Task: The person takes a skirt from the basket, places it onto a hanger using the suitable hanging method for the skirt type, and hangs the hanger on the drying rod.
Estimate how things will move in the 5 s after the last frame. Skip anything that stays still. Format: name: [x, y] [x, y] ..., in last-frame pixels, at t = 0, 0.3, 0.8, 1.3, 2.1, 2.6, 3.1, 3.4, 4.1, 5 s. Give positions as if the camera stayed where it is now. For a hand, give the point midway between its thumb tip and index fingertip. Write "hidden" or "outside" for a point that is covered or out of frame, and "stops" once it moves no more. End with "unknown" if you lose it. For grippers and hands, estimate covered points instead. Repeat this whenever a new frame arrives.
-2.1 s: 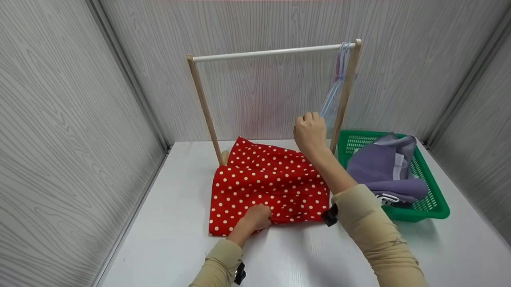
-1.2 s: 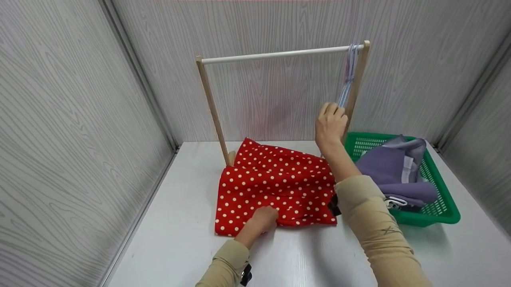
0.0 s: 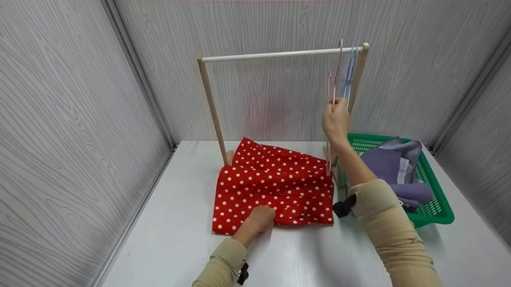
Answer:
red polka-dot skirt: [271, 187] [271, 187] [271, 188] [270, 189] [270, 189] [261, 184] [259, 182] [259, 183] [264, 189] [269, 191]
pink hanger: [332, 104] [323, 128] [313, 160] [329, 193] [338, 202] [341, 203] [330, 200] [320, 197] [315, 199] [304, 197]
left hand: [267, 216] [266, 217] [283, 214] [309, 216] [310, 210] [296, 182] [285, 173] [290, 177] [302, 212] [303, 205]
right hand: [327, 99] [320, 114] [310, 140] [315, 161] [322, 170] [325, 167] [324, 166] [323, 164] [315, 167] [312, 173]

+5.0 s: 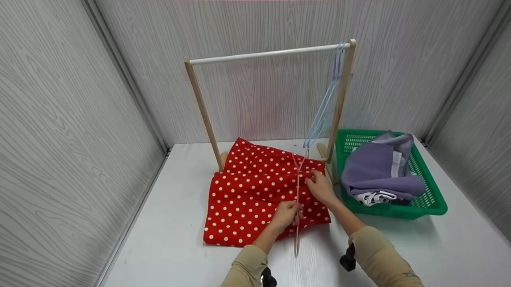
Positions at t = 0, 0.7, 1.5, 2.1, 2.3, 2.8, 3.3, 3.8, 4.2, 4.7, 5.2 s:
red polka-dot skirt: [263, 191] [263, 192] [272, 191] [282, 183] [285, 182] [281, 176] [284, 179] [282, 176] [282, 171] [277, 168] [275, 165]
pink hanger: [299, 195] [294, 191] [274, 183] [269, 176] [266, 165] [252, 160] [254, 167] [260, 155] [276, 145] [279, 144] [285, 144]
left hand: [298, 203] [295, 203] [280, 201] [270, 190] [264, 181] [250, 175] [254, 181] [260, 169] [270, 163] [273, 161] [278, 164]
right hand: [306, 171] [317, 188] [323, 153] [336, 154] [334, 158] [326, 161] [334, 154] [328, 170] [311, 179] [290, 166] [287, 171]

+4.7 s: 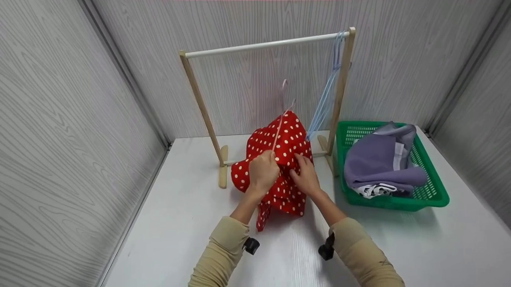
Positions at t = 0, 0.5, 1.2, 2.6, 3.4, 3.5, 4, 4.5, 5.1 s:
red polka-dot skirt: [275, 161] [273, 159] [267, 166] [240, 151] [233, 136] [230, 136] [233, 144] stops
pink hanger: [277, 137] [283, 137] [260, 136] [227, 116] [214, 100] [211, 99] [211, 104] [211, 108] [209, 109]
left hand: [271, 155] [276, 157] [258, 148] [226, 129] [215, 108] [212, 107] [211, 112] [209, 118] [208, 127]
right hand: [289, 159] [286, 164] [355, 174] [413, 201] stops

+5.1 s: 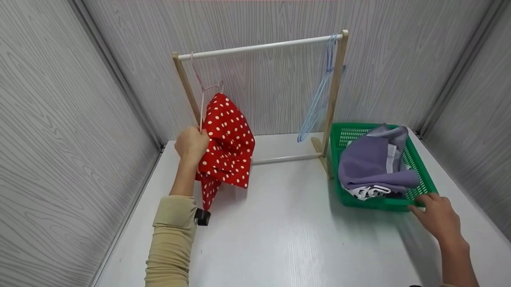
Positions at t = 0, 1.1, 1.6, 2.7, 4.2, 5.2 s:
purple skirt: [374, 159] [374, 159] [375, 160] [370, 146] [332, 167] [285, 190]
left hand: [201, 130] [306, 175] [347, 176] [339, 157] [284, 166] [251, 166]
right hand: [408, 201] [404, 200] [404, 199] [401, 180] [403, 196] [403, 197]

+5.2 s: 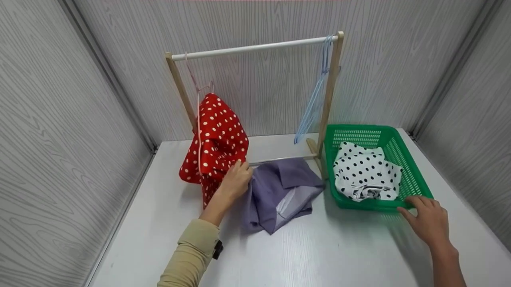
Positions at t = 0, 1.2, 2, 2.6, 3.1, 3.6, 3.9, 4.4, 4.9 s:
purple skirt: [280, 194] [278, 198] [282, 197] [297, 186] [289, 183] [291, 197] [290, 197] [292, 192] [301, 181]
left hand: [245, 169] [262, 166] [252, 198] [235, 185] [238, 145] [274, 158] [270, 170] [255, 184] [247, 179]
right hand: [399, 201] [272, 175] [283, 165] [314, 148] [324, 150] [275, 158] [275, 156] [289, 144] [323, 116]

